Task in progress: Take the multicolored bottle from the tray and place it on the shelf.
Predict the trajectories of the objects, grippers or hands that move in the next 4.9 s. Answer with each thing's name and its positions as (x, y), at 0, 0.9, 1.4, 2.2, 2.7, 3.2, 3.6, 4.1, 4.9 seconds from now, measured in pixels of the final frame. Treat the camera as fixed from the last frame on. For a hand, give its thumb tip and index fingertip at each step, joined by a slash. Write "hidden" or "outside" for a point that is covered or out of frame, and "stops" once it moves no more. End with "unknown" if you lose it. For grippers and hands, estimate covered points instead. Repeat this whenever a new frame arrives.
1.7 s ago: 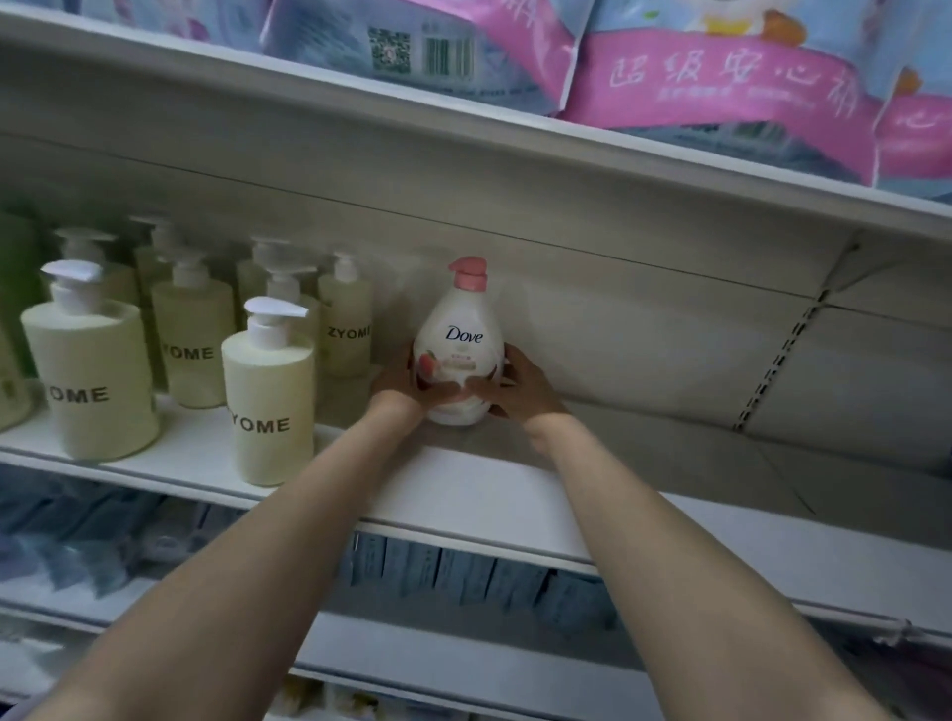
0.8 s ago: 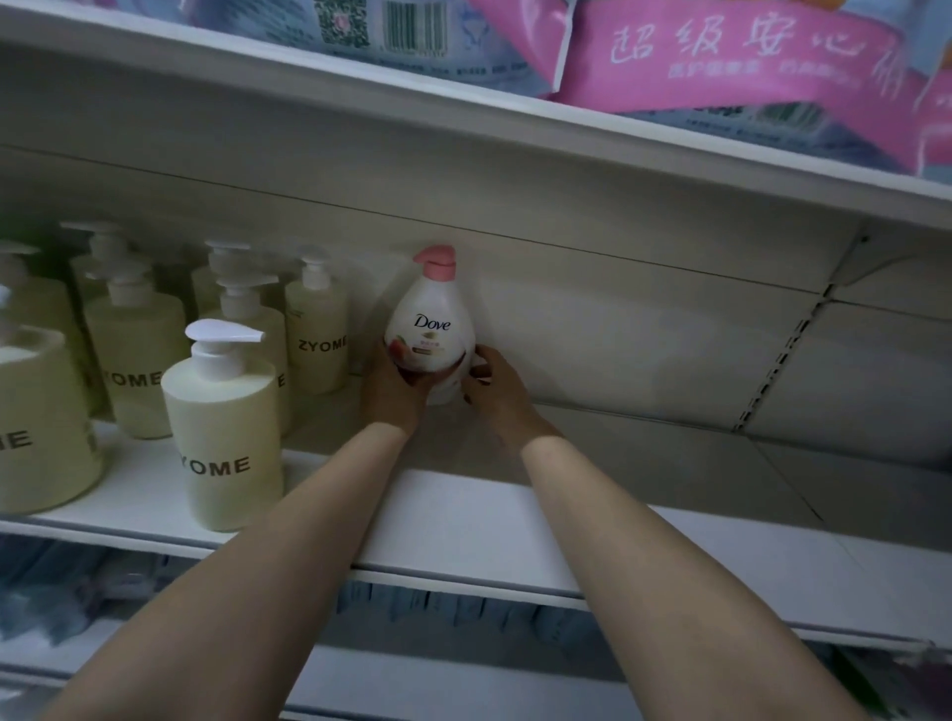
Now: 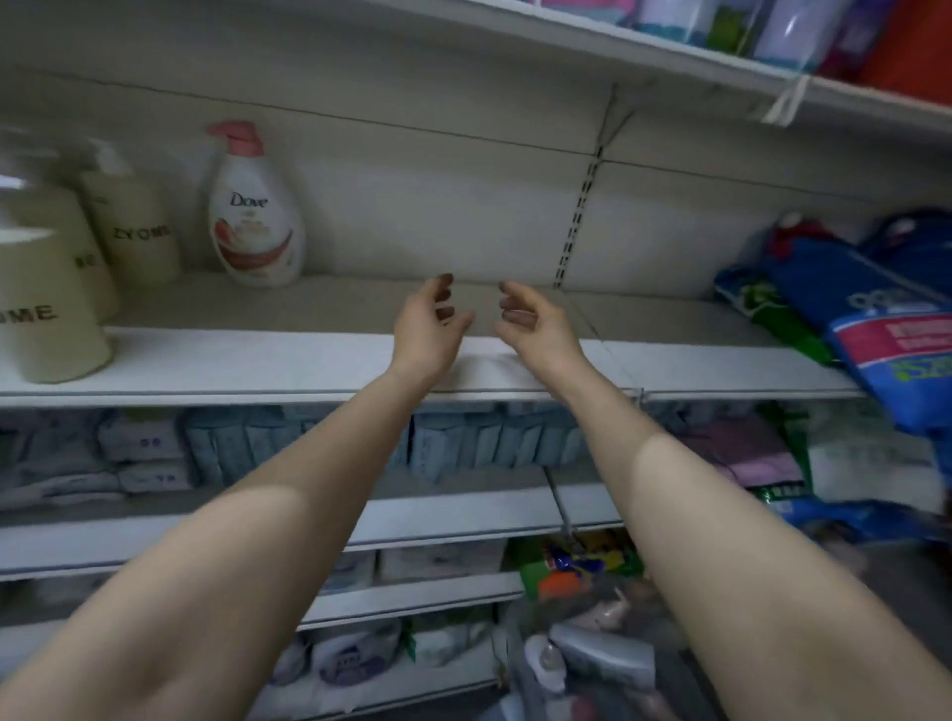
white Dove pump bottle: hidden outside outside (575, 716) (632, 686) (675, 641) (631, 592) (521, 501) (241, 298)
left hand: (470, 312)/(447, 279) (648, 608)/(643, 572) (611, 678)/(610, 653) (579, 680)/(584, 679) (623, 711)/(606, 649) (675, 667)/(658, 622) (639, 616)/(606, 575) (529, 521)/(494, 487) (232, 324)/(216, 278)
right hand: (499, 326)/(501, 289) (679, 622)/(693, 589) (624, 709)/(634, 681) (589, 714)/(583, 688) (653, 657)/(651, 631) (693, 582)/(687, 567) (660, 608)/(644, 581) (541, 552)/(533, 490) (265, 356)/(293, 277)

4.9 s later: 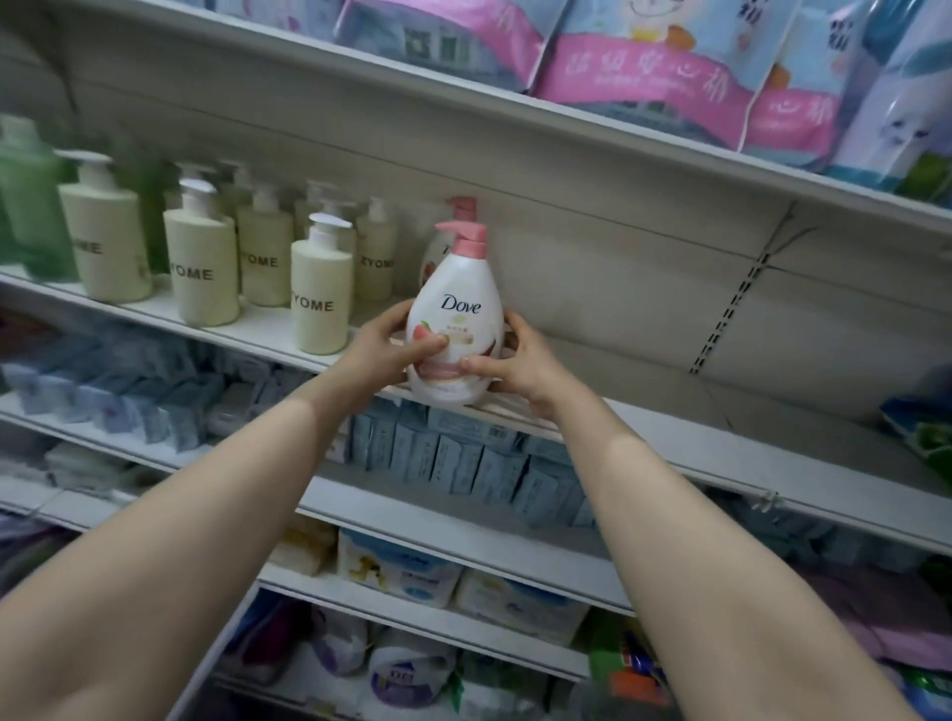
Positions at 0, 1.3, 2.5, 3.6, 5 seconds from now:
white Dove pump bottle: (455, 323) (426, 317) stops
yellow bottle with black pump: outside outside outside outside (811, 714)
left hand: (445, 340)/(441, 305) (513, 429)/(499, 411) outside outside outside/(794, 696)
right hand: (458, 368)/(485, 315) (547, 445)/(560, 406) outside outside (853, 688)/(824, 679)

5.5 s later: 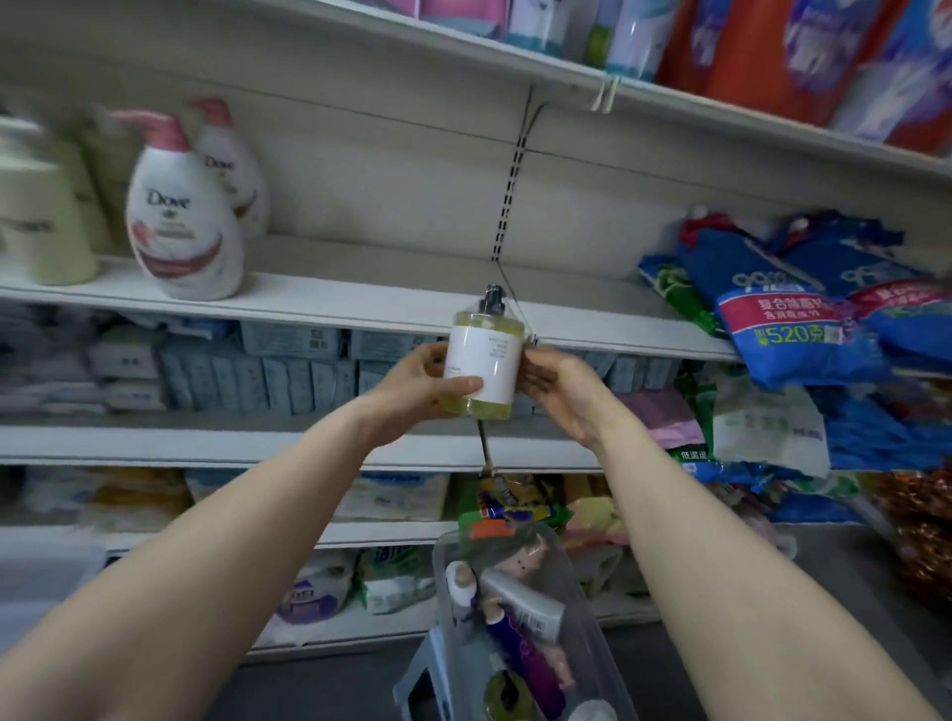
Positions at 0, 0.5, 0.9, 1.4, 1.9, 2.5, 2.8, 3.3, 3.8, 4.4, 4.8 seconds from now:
yellow bottle with black pump: (483, 361) (413, 237) (374, 228) (344, 227) (333, 216) (329, 210) stops
left hand: (481, 387)/(460, 354) (417, 264)/(403, 243) (374, 268)/(352, 228) (348, 257)/(320, 227) (324, 238)/(306, 219) (330, 231)/(321, 230) (383, 270)/(370, 243) (539, 400)/(535, 380) (530, 611)/(522, 589) (500, 692)/(488, 675) (492, 702)/(486, 678)
right hand: (524, 359)/(506, 357) (432, 250)/(438, 240) (388, 245)/(395, 232) (361, 236)/(368, 218) (344, 233)/(353, 217) (372, 259)/(369, 229) (419, 280)/(417, 251) (552, 415)/(549, 383) (550, 609)/(544, 580) (524, 691)/(518, 702) (515, 700)/(511, 693)

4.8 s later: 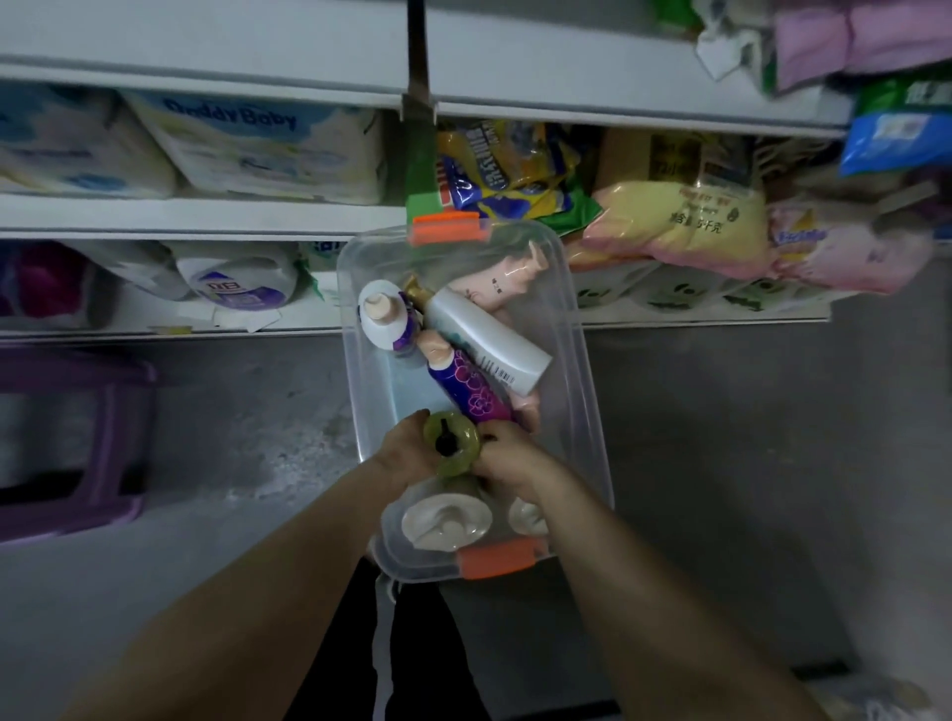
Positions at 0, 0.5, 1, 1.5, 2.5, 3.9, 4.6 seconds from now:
yellow bottle with black pump: (451, 443) (482, 396) (482, 348) hidden hidden hidden hidden
left hand: (427, 455)/(429, 421) (466, 438)/(457, 396) (423, 247)/(423, 259) outside unknown
right hand: (456, 460)/(454, 447) (513, 447)/(501, 378) (536, 246)/(517, 227) unknown

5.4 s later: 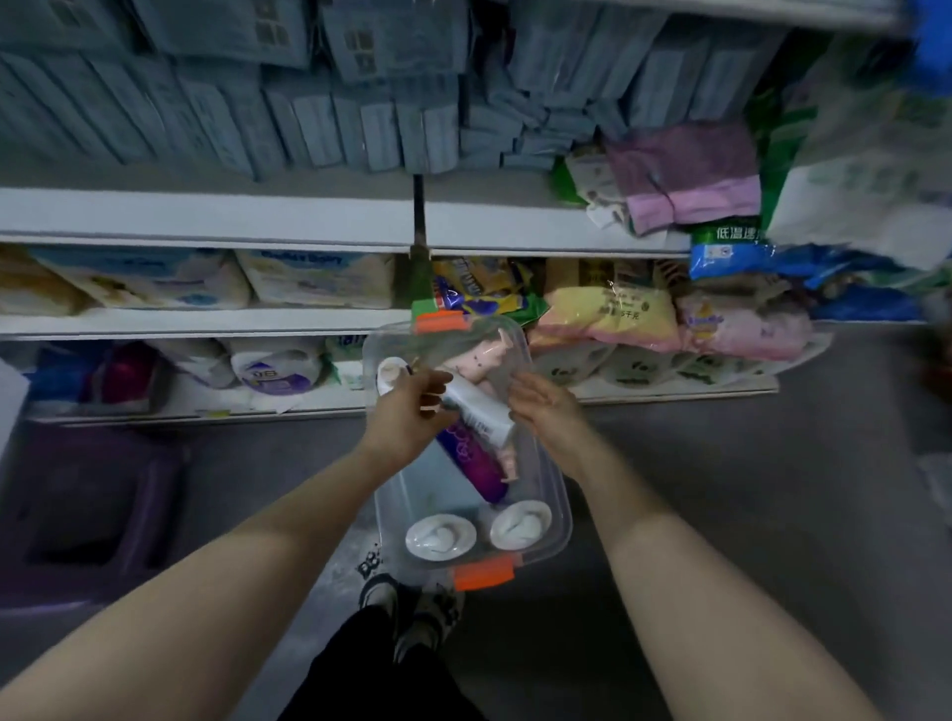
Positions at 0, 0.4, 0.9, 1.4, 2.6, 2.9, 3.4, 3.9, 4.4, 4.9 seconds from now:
slim pink pump bottle: (474, 361) (474, 361) (482, 354) (482, 339) (276, 52) outside outside outside outside outside
left hand: (452, 419)/(449, 384) (457, 388)/(464, 361) (471, 368)/(475, 361) (454, 357)/(466, 332) (317, 171)/(295, 73) outside outside outside outside outside
right hand: (510, 407)/(513, 378) (482, 372)/(488, 373) (474, 357)/(482, 355) (482, 338)/(495, 318) (312, 9)/(315, 6) outside outside outside outside outside

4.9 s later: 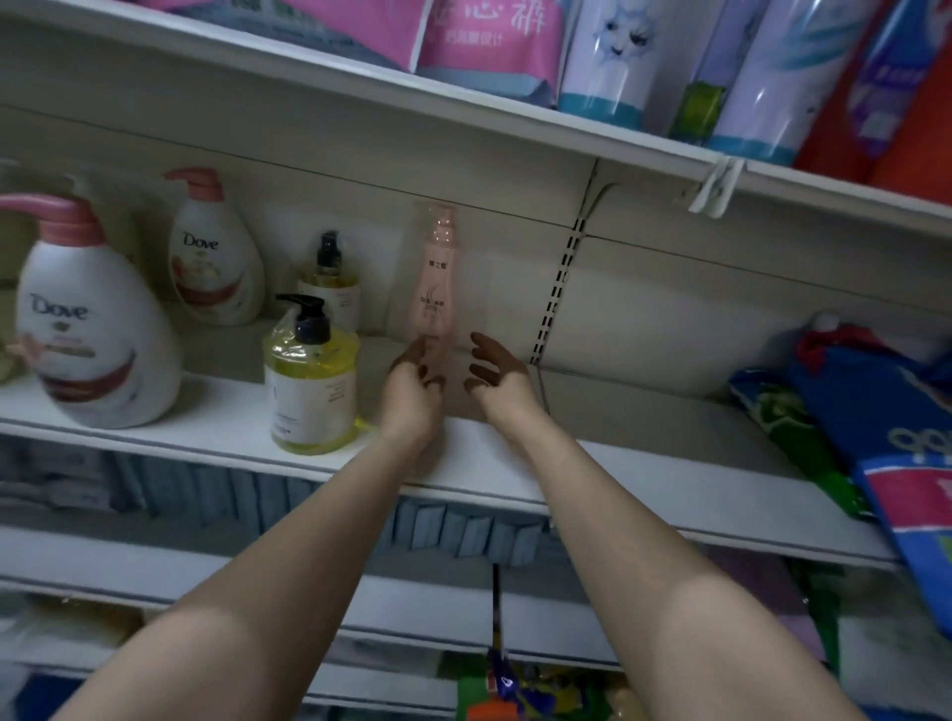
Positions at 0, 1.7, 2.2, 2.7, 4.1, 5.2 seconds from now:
left hand: (436, 378)/(426, 345) outside outside outside outside outside/(553, 694)
right hand: (477, 386)/(476, 340) outside unknown

